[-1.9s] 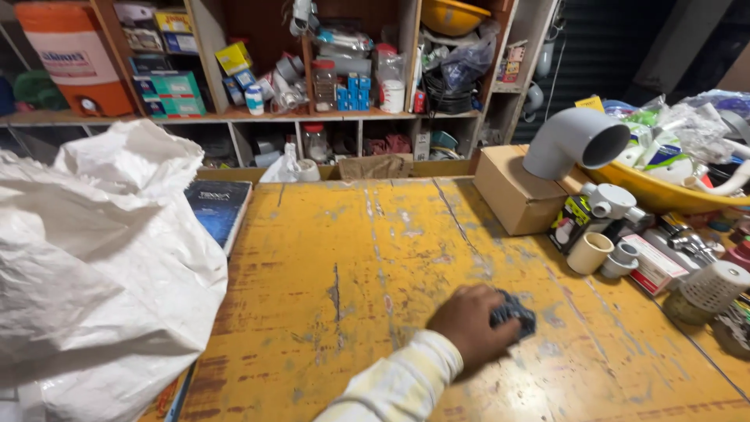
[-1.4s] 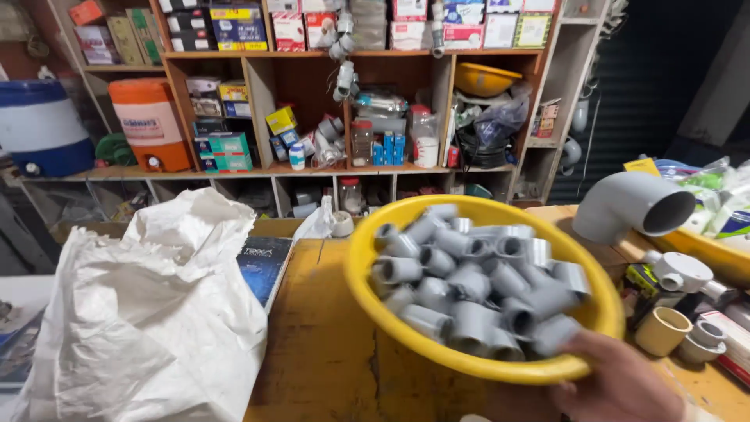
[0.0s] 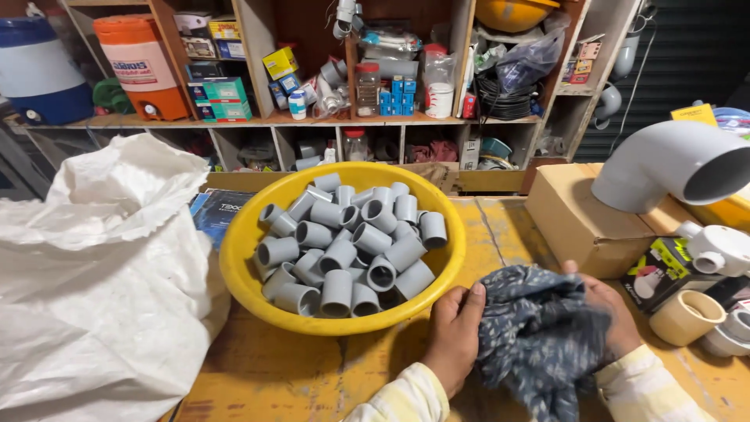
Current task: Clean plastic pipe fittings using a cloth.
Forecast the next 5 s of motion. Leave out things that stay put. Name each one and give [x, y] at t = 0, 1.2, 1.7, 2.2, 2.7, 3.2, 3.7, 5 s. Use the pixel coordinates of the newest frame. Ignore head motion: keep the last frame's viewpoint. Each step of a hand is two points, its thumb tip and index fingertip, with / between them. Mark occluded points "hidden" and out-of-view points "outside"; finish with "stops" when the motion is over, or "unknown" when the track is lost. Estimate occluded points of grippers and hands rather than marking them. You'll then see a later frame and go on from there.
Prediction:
dark blue floral cloth: [539, 334] [511, 354] [521, 373] [503, 360] [490, 370] [474, 350] [469, 349] [494, 353]
yellow basin of grey pipe fittings: [343, 246] [343, 246] [343, 246] [343, 246] [343, 246] [341, 218] stops
left hand: [476, 290]/[483, 303] [500, 327]/[486, 309] [508, 327]/[501, 316] [487, 313]/[482, 278] [439, 341]/[429, 334] [359, 265]/[382, 271] [420, 299]/[415, 310] [425, 309]/[418, 304]
right hand: [576, 271]/[553, 287] [506, 298]/[497, 311] [514, 296]/[505, 312] [500, 321]/[501, 289] [494, 298]/[485, 312] [480, 301]/[478, 318] [477, 300]/[473, 310] [526, 273]/[515, 283]

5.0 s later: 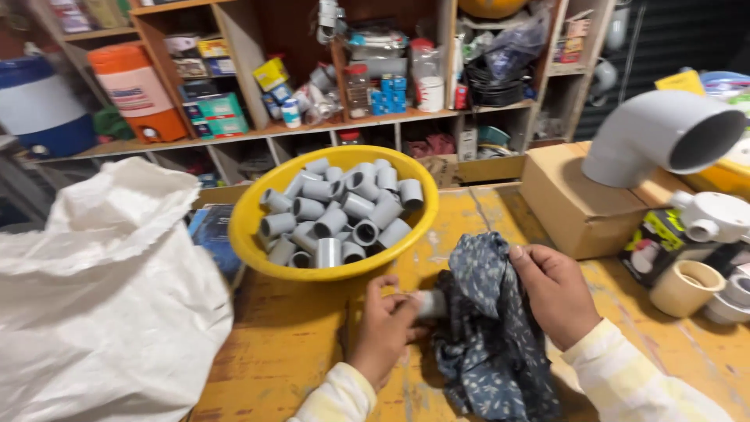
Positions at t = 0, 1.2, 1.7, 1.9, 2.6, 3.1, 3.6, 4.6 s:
dark blue floral cloth: [490, 334] [504, 329] [508, 352] [484, 344] [451, 400] [432, 409] [437, 419] outside
short grey pipe coupling: [429, 305] [417, 294] [414, 300] [433, 318] [456, 307] [446, 300] [437, 310] [436, 305]
left hand: [419, 296]/[413, 292] [389, 280]/[417, 295] [375, 274]/[415, 297] [403, 280]/[422, 307] [433, 293]/[447, 285] [431, 294]/[441, 293] [430, 295]/[433, 280] [432, 303]/[444, 296]
right hand: [515, 253]/[506, 264] [559, 238]/[537, 234] [506, 292]/[484, 302] [455, 365]/[456, 354] [458, 358]/[446, 317] [440, 355]/[437, 330] [439, 362]/[436, 333] [438, 334]/[428, 325]

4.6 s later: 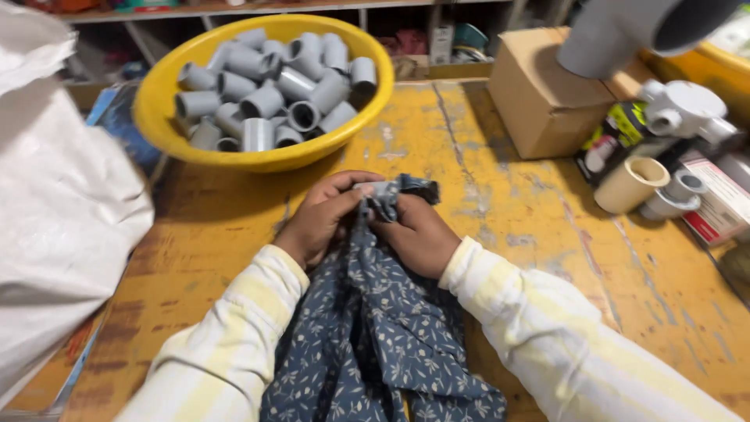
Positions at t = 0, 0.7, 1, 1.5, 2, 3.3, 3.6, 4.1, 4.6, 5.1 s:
dark blue floral cloth: [375, 322] [390, 297] [389, 288] [388, 307] [387, 288] [412, 281] [410, 286] [407, 291] [431, 291] [398, 280]
short grey pipe coupling: [373, 191] [386, 179] [383, 181] [378, 183] [373, 186] [401, 194] [405, 209] [392, 209] [381, 198] [381, 215]
left hand: [368, 188]/[383, 182] [375, 170]/[389, 181] [378, 175]/[394, 174] [372, 183]/[393, 183] [358, 173]/[380, 171] [385, 175]/[394, 195] [403, 191]/[384, 195] [378, 168]/[380, 181] [364, 165]/[366, 176] [365, 186]/[368, 202]
right hand: [372, 219]/[363, 211] [382, 209]/[373, 208] [375, 200]/[369, 194] [370, 212]/[362, 204] [391, 197]/[400, 183] [405, 208]/[403, 198] [432, 207]/[430, 198] [418, 209]/[412, 207] [421, 206]/[406, 205] [419, 216]/[418, 210]

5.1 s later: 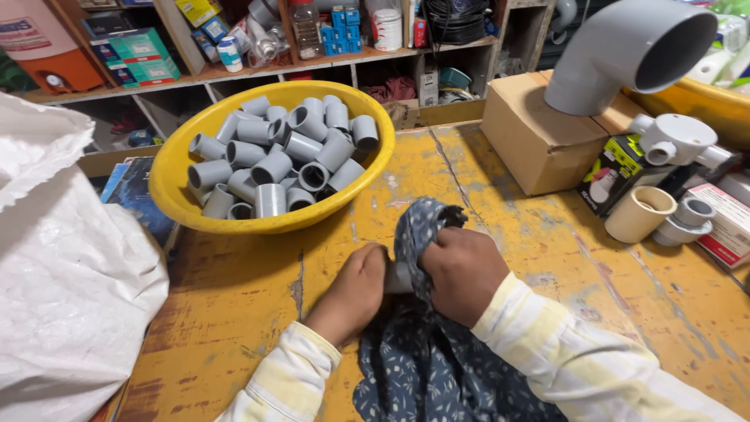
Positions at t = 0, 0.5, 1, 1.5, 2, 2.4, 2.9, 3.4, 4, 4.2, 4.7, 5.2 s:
dark blue floral cloth: [422, 346] [443, 343] [425, 345] [427, 349] [419, 335] [438, 336] [458, 321] [446, 308] [384, 290] [388, 299] [412, 330] [433, 336]
short grey pipe coupling: [397, 278] [396, 273] [401, 283] [406, 273] [398, 283] [403, 271] [442, 274] [426, 262] [378, 228] [379, 230] [379, 236] [380, 241]
left hand: [378, 252]/[383, 265] [379, 243]/[379, 251] [382, 249]/[381, 252] [388, 241]/[383, 249] [383, 244]/[388, 251] [384, 237]/[386, 249] [426, 264]/[430, 271] [423, 256]/[427, 251] [382, 235]/[391, 227] [385, 239]/[398, 231] [393, 242]/[405, 241] [370, 229]/[385, 230]
right hand: [435, 276]/[434, 271] [415, 286]/[405, 277] [425, 281]/[417, 273] [424, 278]/[414, 268] [434, 284]/[427, 272] [428, 271]/[421, 263] [458, 226]/[443, 232] [425, 259]/[426, 259] [384, 294]/[379, 262] [390, 278]/[389, 260] [412, 270]/[403, 244] [440, 245]/[444, 235]

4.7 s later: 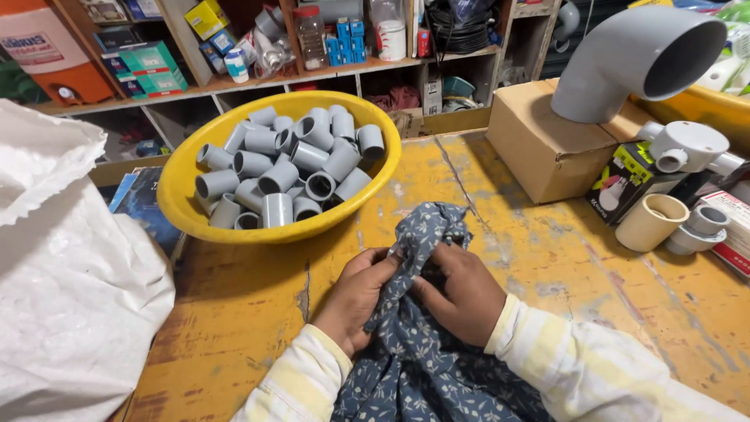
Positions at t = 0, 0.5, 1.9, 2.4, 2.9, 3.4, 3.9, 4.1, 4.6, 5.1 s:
dark blue floral cloth: [416, 340] [436, 347] [422, 343] [431, 355] [426, 345] [438, 333] [479, 318] [469, 317] [464, 313] [422, 315]
short grey pipe coupling: [383, 246] [384, 252] [406, 258] [406, 264] [406, 260] [406, 267] [405, 276] [391, 288] [397, 301] [396, 268]
left hand: [397, 253]/[408, 252] [374, 240]/[389, 240] [391, 236]/[413, 254] [391, 240]/[405, 256] [391, 238]/[406, 255] [397, 254]/[413, 258] [381, 250]/[401, 258] [374, 257]/[400, 269] [377, 262]/[405, 280] [377, 237]/[413, 250]
right hand: [415, 280]/[407, 254] [443, 255]/[447, 246] [412, 292]/[395, 283] [426, 314]/[414, 297] [423, 294]/[435, 297] [433, 269]/[425, 236] [432, 266]/[419, 253] [433, 266]/[422, 252] [441, 266]/[432, 249] [422, 301]/[428, 285]

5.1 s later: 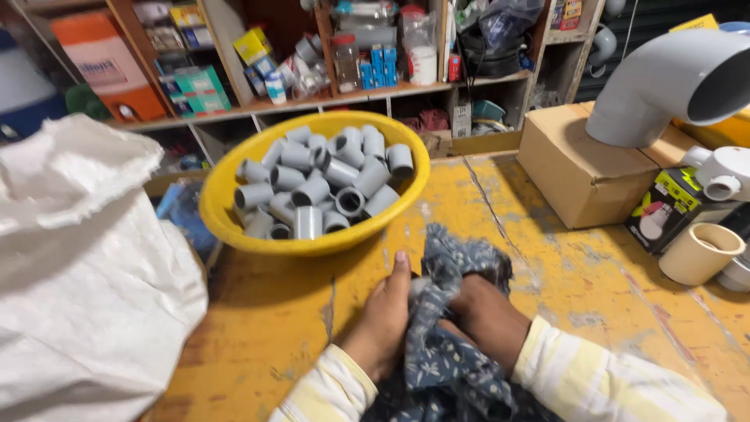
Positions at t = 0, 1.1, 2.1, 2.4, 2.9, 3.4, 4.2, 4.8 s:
dark blue floral cloth: [445, 340] [469, 324] [475, 341] [459, 339] [462, 343] [491, 364] [493, 380] [498, 369]
short grey pipe coupling: [418, 290] [415, 269] [407, 260] [428, 274] [408, 251] [449, 279] [478, 308] [498, 297]
left hand: [399, 257]/[436, 272] [401, 258]/[421, 262] [384, 252]/[409, 249] [409, 262]/[437, 272] [408, 265]/[414, 249] [448, 281]/[443, 271] [480, 375]/[453, 290] [472, 381]/[449, 291]
right hand: [446, 325]/[452, 310] [471, 300]/[454, 284] [488, 275]/[479, 252] [462, 320]/[441, 301] [473, 296]/[462, 280] [488, 270]/[481, 265] [480, 336]/[467, 301] [497, 321]/[496, 289]

